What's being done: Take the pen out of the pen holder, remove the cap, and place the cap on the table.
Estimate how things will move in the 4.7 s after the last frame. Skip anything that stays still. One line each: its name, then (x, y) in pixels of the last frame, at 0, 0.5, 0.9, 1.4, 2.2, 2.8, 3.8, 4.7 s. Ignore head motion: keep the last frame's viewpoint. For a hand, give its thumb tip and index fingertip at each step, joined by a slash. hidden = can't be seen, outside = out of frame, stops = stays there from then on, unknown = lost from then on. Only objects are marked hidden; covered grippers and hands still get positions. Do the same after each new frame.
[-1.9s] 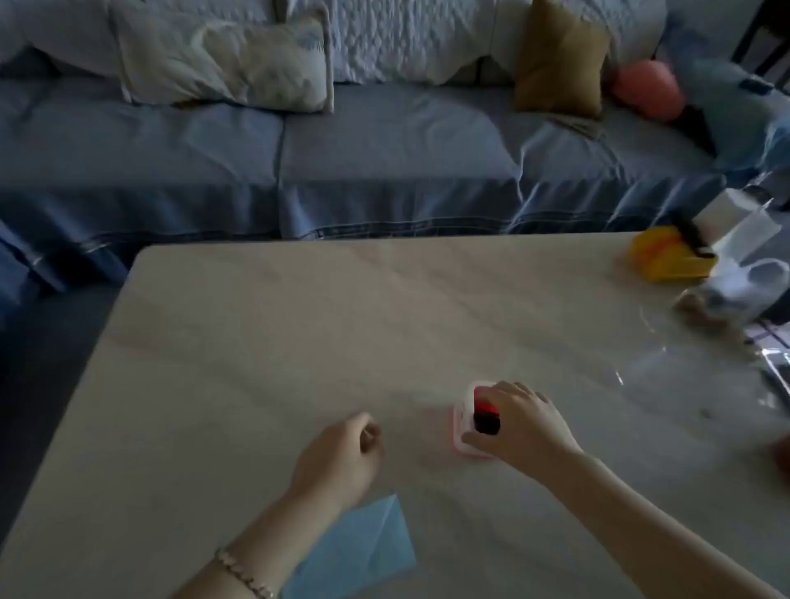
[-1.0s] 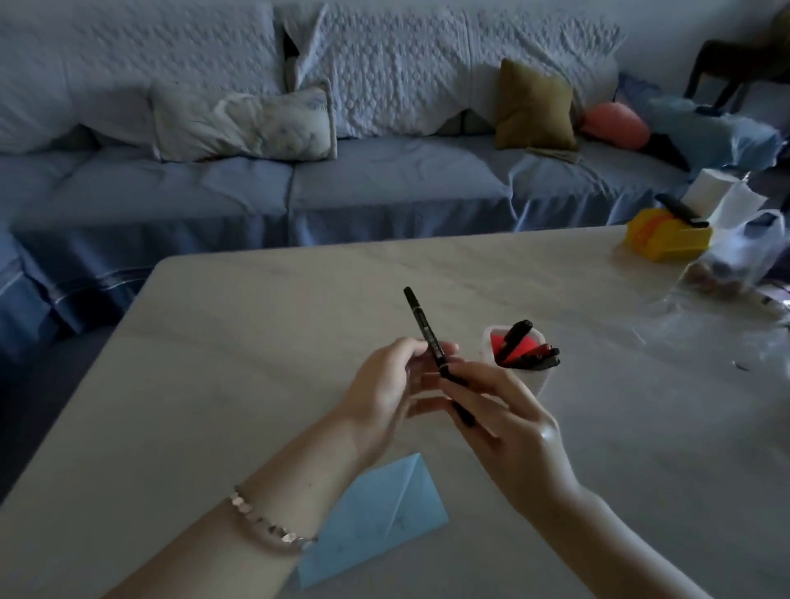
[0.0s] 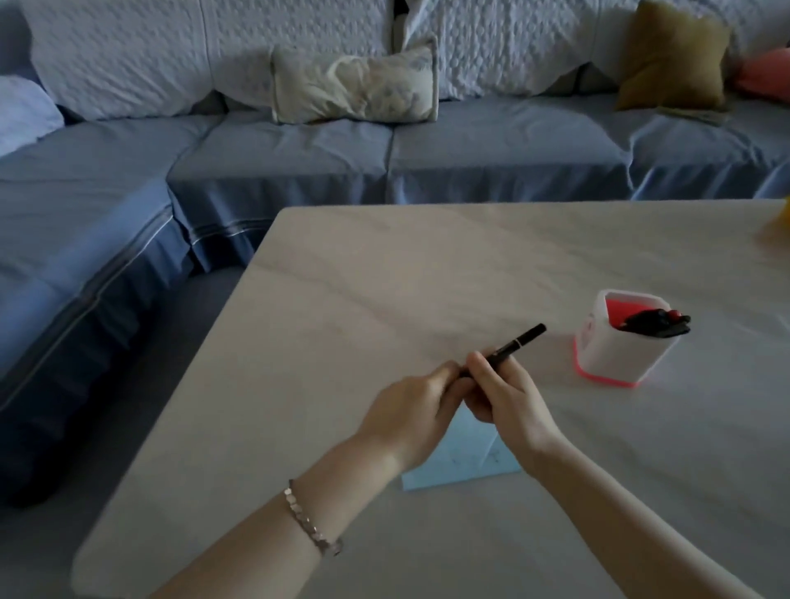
slim black marker: (500, 353) (368, 346) (332, 368) (346, 374) stops
slim black marker cap: (393, 378) (333, 371) (333, 394) stops
thick whiteboard marker: hidden hidden hidden hidden (655, 270) (484, 354) (520, 366) (459, 373)
thick black marker cap: hidden hidden hidden hidden (674, 270) (442, 391) (465, 403) (365, 345)
left hand: (474, 371)/(472, 378) (327, 371)/(332, 365) (327, 377)/(321, 382) (448, 433)/(429, 407) (512, 433)/(488, 392) (479, 373)/(476, 379) (497, 388)/(481, 427) (363, 344)/(368, 342)
right hand: (469, 351)/(473, 378) (367, 347)/(381, 358) (330, 371)/(348, 375) (522, 326)/(513, 324) (645, 279)/(644, 262) (470, 371)/(481, 343) (475, 379)/(503, 390) (435, 361)/(462, 378)

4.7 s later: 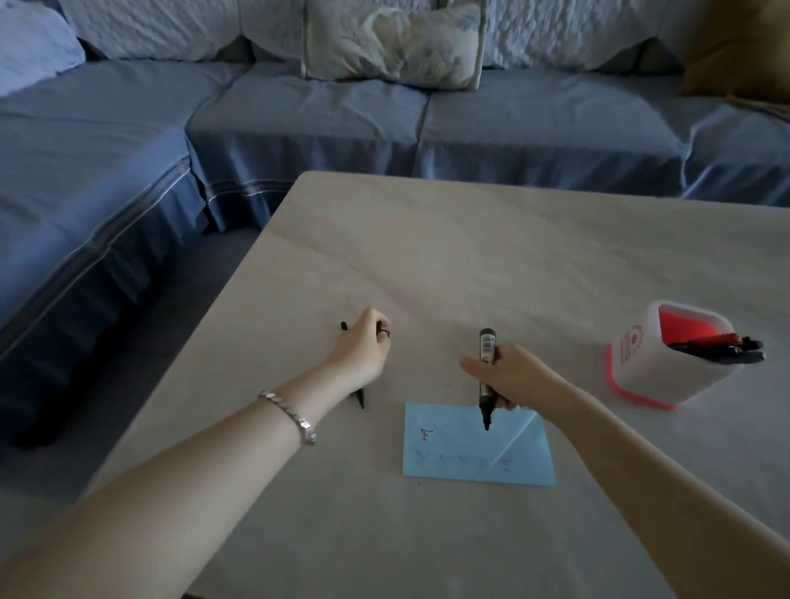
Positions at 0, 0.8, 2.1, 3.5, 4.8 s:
thick whiteboard marker: (486, 377) (402, 344) (405, 334) stops
thick black marker cap: (383, 331) (377, 359) (370, 357) stops
slim black marker: hidden hidden (735, 345) (522, 352) (455, 340)
slim black marker cap: hidden hidden hidden (456, 384) (432, 343)
left hand: (381, 330)/(385, 327) (381, 340)/(384, 325) (495, 362)/(498, 380) (496, 372)/(493, 394) (422, 341)/(423, 347)
right hand: (458, 358)/(487, 380) (396, 336)/(416, 332) (729, 348)/(726, 343) (503, 331)/(492, 371) (448, 351)/(459, 333)

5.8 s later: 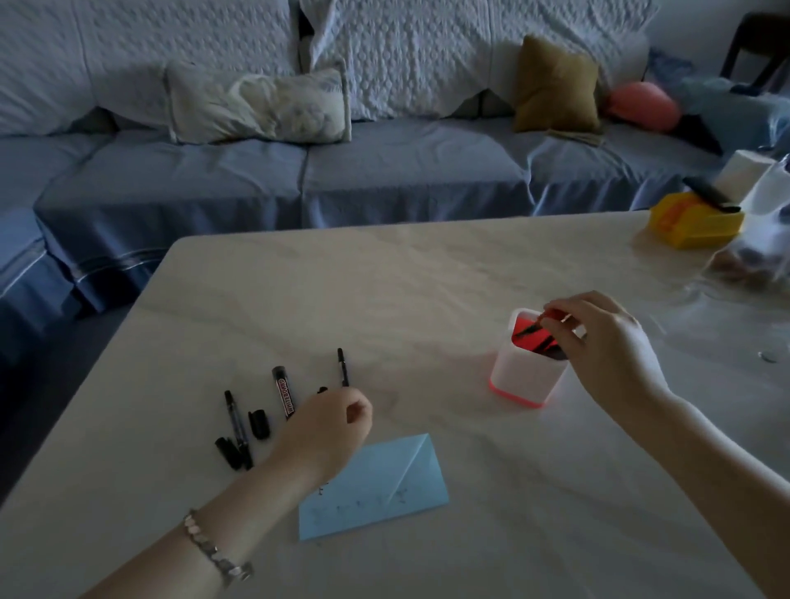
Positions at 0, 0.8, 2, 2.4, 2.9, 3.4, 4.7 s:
red marker: (555, 336) (400, 391) (425, 381) (394, 385) stops
red marker cap: hidden hidden (366, 369) (371, 403) hidden hidden (371, 396)
slim black marker: hidden (550, 334) (550, 334) (550, 334) (550, 334) (511, 333) (415, 384)
slim black marker cap: hidden (575, 319) (575, 319) (575, 319) hidden hidden (284, 440)
left hand: (360, 404)/(361, 424) (370, 413)/(372, 424) (376, 373)/(376, 370) (375, 379)/(370, 383) (387, 385)/(393, 392) (410, 365)/(416, 399) (284, 437)/(293, 448)
right hand: (546, 317)/(543, 308) (366, 383)/(375, 433) (415, 386)/(419, 391) (385, 384)/(394, 370) (553, 301)/(584, 286) (493, 331)/(492, 326) (392, 387)/(401, 400)

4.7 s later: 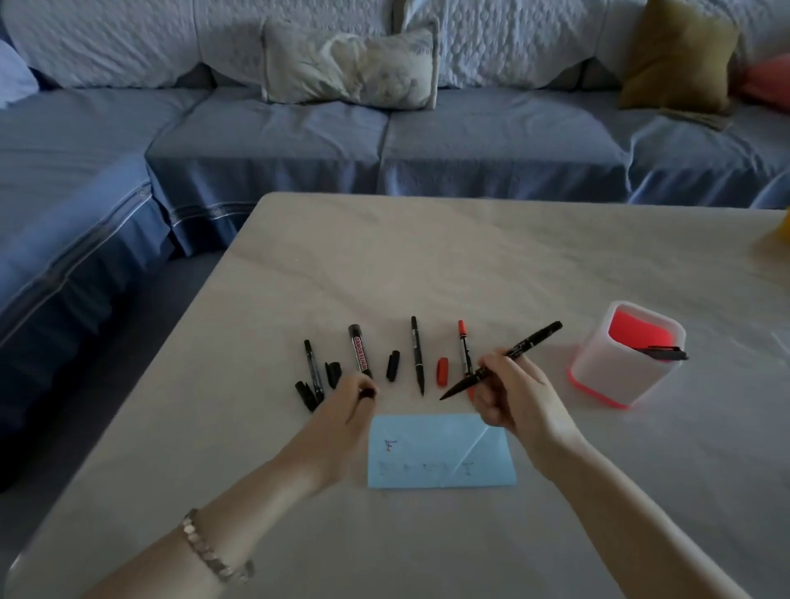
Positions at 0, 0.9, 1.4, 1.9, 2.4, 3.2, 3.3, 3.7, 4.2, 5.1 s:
slim black marker: (501, 361) (285, 418) (298, 407) stops
slim black marker cap: (367, 393) (281, 449) (286, 444) (291, 439) stops
slim black marker: hidden hidden hidden (663, 350) (670, 343) (589, 337) (526, 351) (504, 372) (548, 342) (524, 378)
slim black marker cap: hidden hidden hidden hidden (702, 347) (550, 378) (534, 381) (455, 397) (479, 380) (508, 361)
left hand: (365, 390)/(374, 401) (275, 438)/(270, 439) (303, 407)/(305, 397) (478, 394)/(483, 407) (491, 398)/(503, 410) (527, 359)/(547, 397) (535, 355)/(557, 397) (472, 387)/(465, 417) (430, 378)/(412, 412) (508, 367)/(515, 369)
right hand: (478, 359)/(488, 374) (300, 418)/(303, 431) (427, 407)/(421, 394) (655, 346)/(665, 343) (687, 350)/(675, 333) (592, 363)/(587, 351) (545, 388)/(538, 376) (469, 366)/(471, 398) (532, 327)/(530, 348) (516, 374)/(519, 379)

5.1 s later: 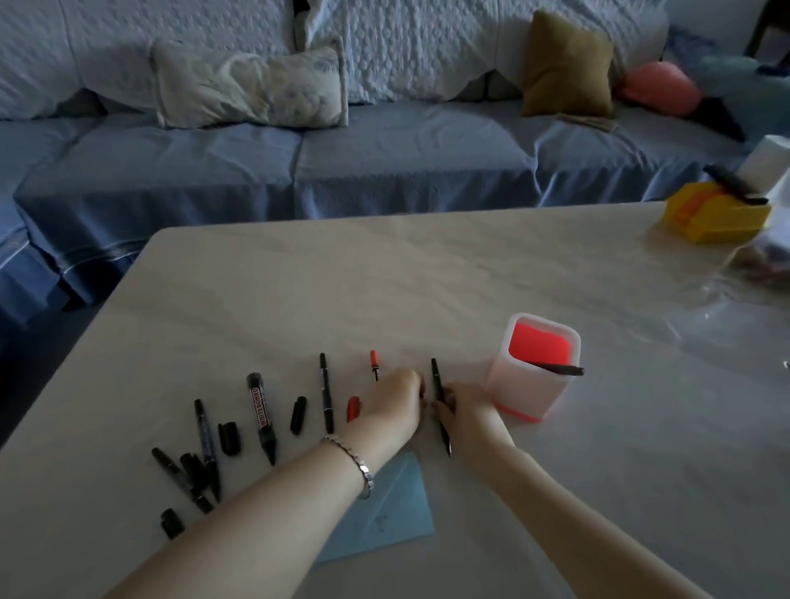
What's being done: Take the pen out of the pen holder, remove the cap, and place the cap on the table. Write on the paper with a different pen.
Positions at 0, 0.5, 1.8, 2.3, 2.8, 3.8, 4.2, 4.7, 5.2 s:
slim black marker cap: (422, 390) hidden (410, 411) stops
long grey pen: (557, 368) (556, 367) (442, 469) (451, 488) (611, 461) (540, 499) (473, 503) (364, 469) (371, 471)
small grey pen cap: hidden hidden (359, 489) (378, 470) (392, 455) (483, 438) stops
left hand: (422, 398)/(429, 398) (410, 394)/(420, 391) (370, 490)/(384, 463) (403, 533)/(373, 592) (395, 449)/(398, 463) (324, 557)/(319, 492) (332, 564)/(343, 522) (320, 584)/(337, 561) (312, 560)/(323, 552)
right hand: (434, 401)/(438, 407) (563, 369)/(567, 357) (414, 446)/(388, 487) (384, 468)/(406, 524) (551, 418)/(552, 469) (486, 459)/(476, 469) (414, 468)/(416, 483) (312, 461)/(327, 491) (325, 465)/(338, 496)

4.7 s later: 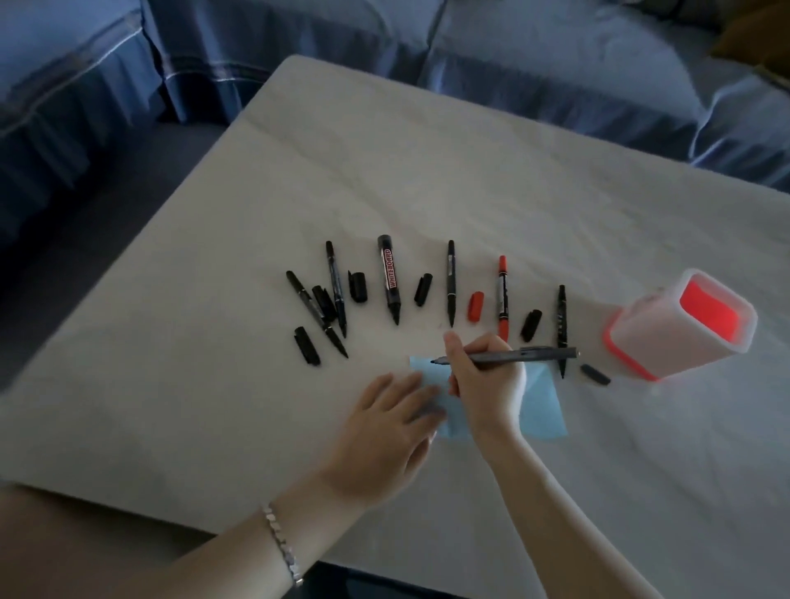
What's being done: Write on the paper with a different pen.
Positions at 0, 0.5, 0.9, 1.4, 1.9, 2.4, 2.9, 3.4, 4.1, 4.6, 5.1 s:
slim black marker: (562, 330) (562, 330) (562, 330) (562, 330) (562, 330) (562, 330) (562, 330) (562, 330) (556, 326) (613, 348) (507, 362)
long grey pen: (506, 356) (498, 362) (496, 362) (500, 361) (499, 361) (525, 368) (589, 396) (626, 383) hidden hidden (636, 410)
left hand: (428, 434)/(438, 422) (424, 413)/(427, 411) (425, 412)/(427, 407) (423, 411)/(428, 407) (423, 412)/(426, 407) (423, 413)/(425, 408) (419, 415)/(421, 406) (421, 412)/(423, 401) (423, 410)/(426, 404) (440, 439)/(450, 418) (444, 444)/(447, 432)
right hand: (449, 332)/(460, 362) (448, 341)/(455, 371) (451, 345)/(458, 373) (450, 349)/(460, 375) (445, 350)/(455, 376) (468, 343)/(473, 369) (606, 383)/(590, 360) (621, 389)/(623, 371) (546, 336)/(566, 355) (568, 337)/(575, 341) (454, 335)/(474, 366)

